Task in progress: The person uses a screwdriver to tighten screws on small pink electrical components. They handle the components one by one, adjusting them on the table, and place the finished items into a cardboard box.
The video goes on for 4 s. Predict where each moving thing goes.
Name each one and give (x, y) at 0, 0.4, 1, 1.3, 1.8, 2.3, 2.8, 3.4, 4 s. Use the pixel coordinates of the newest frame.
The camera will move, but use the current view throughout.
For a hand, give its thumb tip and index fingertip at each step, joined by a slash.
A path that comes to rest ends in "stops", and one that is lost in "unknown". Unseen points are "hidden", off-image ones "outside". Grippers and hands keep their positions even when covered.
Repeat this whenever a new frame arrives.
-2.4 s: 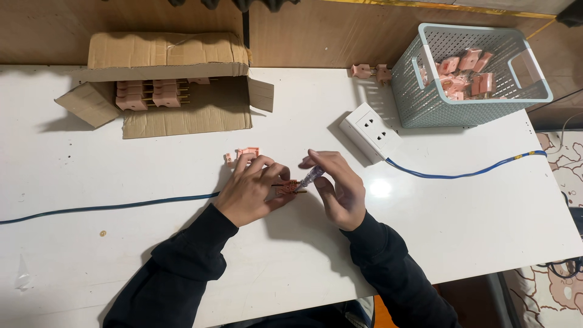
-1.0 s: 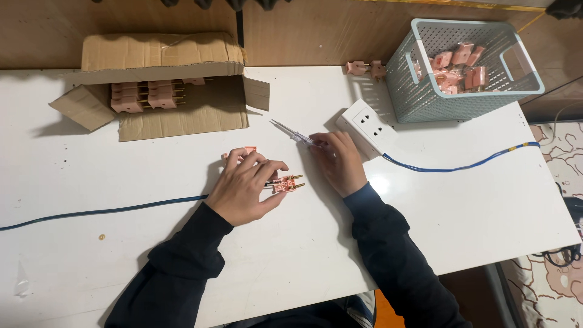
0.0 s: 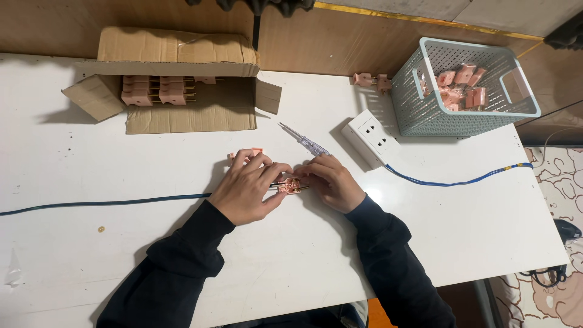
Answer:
dark blue cable with stripped end: (108, 203) (105, 204) (107, 201) (110, 199) (111, 194) (114, 193) (121, 193) stops
brass plug pin: (299, 179) (298, 178) (296, 174) (302, 174) (300, 168) stops
brass plug pin: (303, 188) (304, 190) (299, 194) (299, 192) (295, 183) (293, 186) (296, 183) (297, 180) (304, 173)
left hand: (281, 191)/(287, 172) (282, 191)/(289, 171) (291, 179)/(285, 180) (290, 178)/(284, 181) (284, 169)/(279, 172) (287, 183)/(284, 174) (287, 182)/(284, 177) (287, 179)/(282, 176) (281, 174)/(277, 167)
right hand: (304, 178)/(297, 177) (304, 176)/(297, 175) (303, 174)/(294, 172) (299, 177)/(298, 172) (301, 173)/(303, 165) (289, 190)/(289, 177) (290, 190)/(292, 178) (292, 187)/(293, 175) (303, 175)/(304, 170)

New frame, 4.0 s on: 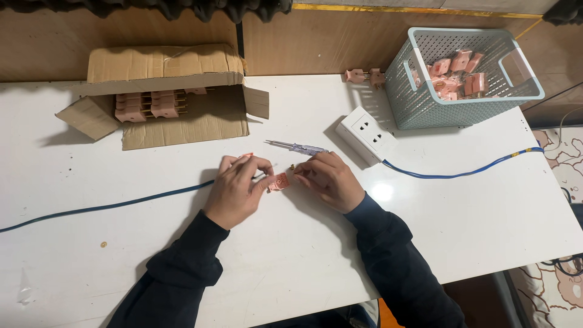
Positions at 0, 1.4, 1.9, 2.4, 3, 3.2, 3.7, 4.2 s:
left hand: (275, 178)/(270, 171) (286, 180)/(286, 166) (281, 173)/(282, 167) (274, 166)/(272, 163) (286, 173)/(284, 171) (286, 176)/(285, 173) (287, 193)/(285, 172) (280, 192)/(282, 170)

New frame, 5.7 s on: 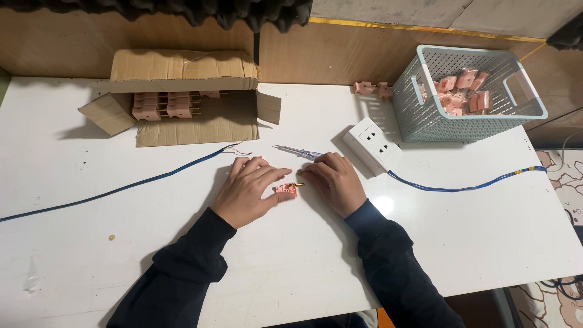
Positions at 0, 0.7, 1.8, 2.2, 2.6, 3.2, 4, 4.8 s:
brass plug pin: (301, 171) (294, 181) (298, 192) (298, 193) (301, 193) stops
left hand: (292, 196)/(288, 174) (291, 186)/(287, 184) (287, 196)/(287, 186) (287, 197)/(286, 183) (260, 170)/(261, 159) (240, 172)/(235, 155) (293, 196)/(290, 182) (298, 198)/(295, 179)
right hand: (305, 174)/(308, 171) (298, 183)/(298, 180) (303, 196)/(301, 193) (304, 196)/(299, 194) (312, 178)/(307, 171) (320, 166)/(320, 153) stops

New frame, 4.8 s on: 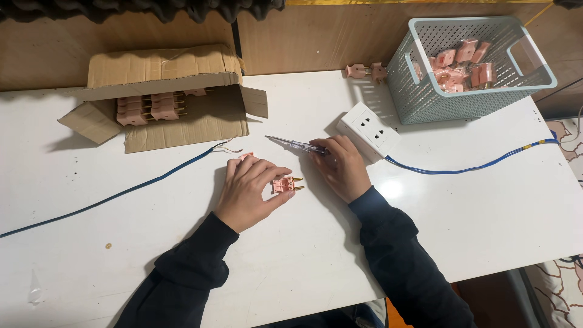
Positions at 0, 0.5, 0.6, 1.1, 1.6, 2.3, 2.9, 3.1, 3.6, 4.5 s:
clear-handled screwdriver: (297, 144) (301, 139) (314, 139) (313, 165) (311, 167) (286, 171) (294, 174) (301, 169) (295, 176) (330, 138)
left hand: (292, 192)/(288, 174) (291, 192)/(285, 180) (290, 193)/(284, 181) (290, 192)/(282, 182) (291, 192)/(282, 180) (292, 191)/(280, 185) (291, 192)/(282, 183) (290, 193)/(283, 181) (291, 195)/(284, 184) (299, 199)/(289, 181)
right hand: (312, 154)/(312, 144) (315, 147)/(317, 136) (331, 139)/(329, 128) (323, 160)/(318, 154) (316, 164)/(310, 156) (297, 162)/(280, 152) (297, 171)/(288, 155) (297, 170)/(297, 149) (305, 172)/(289, 162) (345, 139)/(354, 130)

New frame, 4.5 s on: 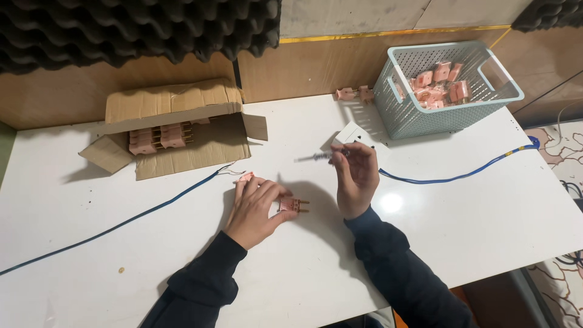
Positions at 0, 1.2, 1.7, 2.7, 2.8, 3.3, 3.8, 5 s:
clear-handled screwdriver: (323, 156) (304, 159) (298, 160) stops
pink plug cover: (247, 177) (258, 171) (264, 184) (294, 185) (293, 190) (289, 204) (288, 204) (287, 194)
left hand: (299, 214)/(288, 198) (263, 179)/(261, 165) (256, 179)/(275, 176) (284, 229)/(276, 173) (282, 224)/(280, 174) (283, 214)/(281, 174) (281, 217)/(283, 175) (285, 203)/(278, 188)
right hand: (337, 156)/(344, 147) (341, 141)/(315, 153) (275, 201)/(273, 174) (290, 197)/(291, 178) (291, 201)/(292, 184) (290, 214)/(287, 201) (287, 216)/(285, 198) (292, 203)/(289, 189)

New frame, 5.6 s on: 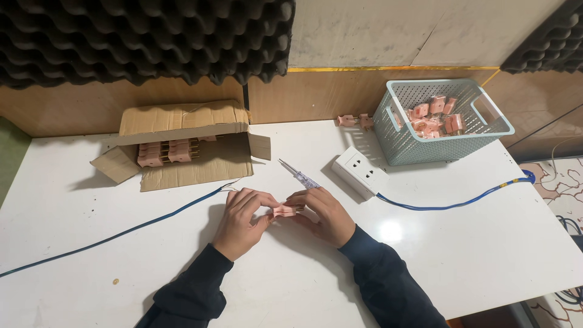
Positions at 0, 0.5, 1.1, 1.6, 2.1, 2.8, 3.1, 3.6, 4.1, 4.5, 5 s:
pink plug base: (283, 213) (283, 210) (255, 181) (259, 183) (274, 190) (277, 191) (247, 178) (254, 182) (273, 193) stops
pink plug cover: (283, 210) (283, 207) (255, 179) (259, 181) (273, 188) (276, 189) (246, 177) (254, 180) (272, 191) stops
small metal screw: hidden hidden (261, 207) (261, 207) (261, 207) (261, 207) (261, 207) (266, 204) (277, 197) hidden hidden
left hand: (278, 215)/(275, 208) (281, 212)/(280, 203) (255, 188)/(250, 179) (256, 189)/(256, 181) (274, 197)/(274, 190) (276, 202)/(281, 190) (250, 187)/(242, 176) (255, 188)/(251, 180) (275, 201)/(275, 193) stops
right hand: (287, 217)/(286, 204) (287, 212)/(285, 202) (276, 202)/(272, 199) (277, 198)/(277, 196) (280, 195)/(282, 192) (285, 189)/(285, 177) (278, 204)/(275, 199) (270, 207)/(270, 205) (281, 195)/(283, 193) (280, 196)/(282, 194) (284, 192)/(296, 178)

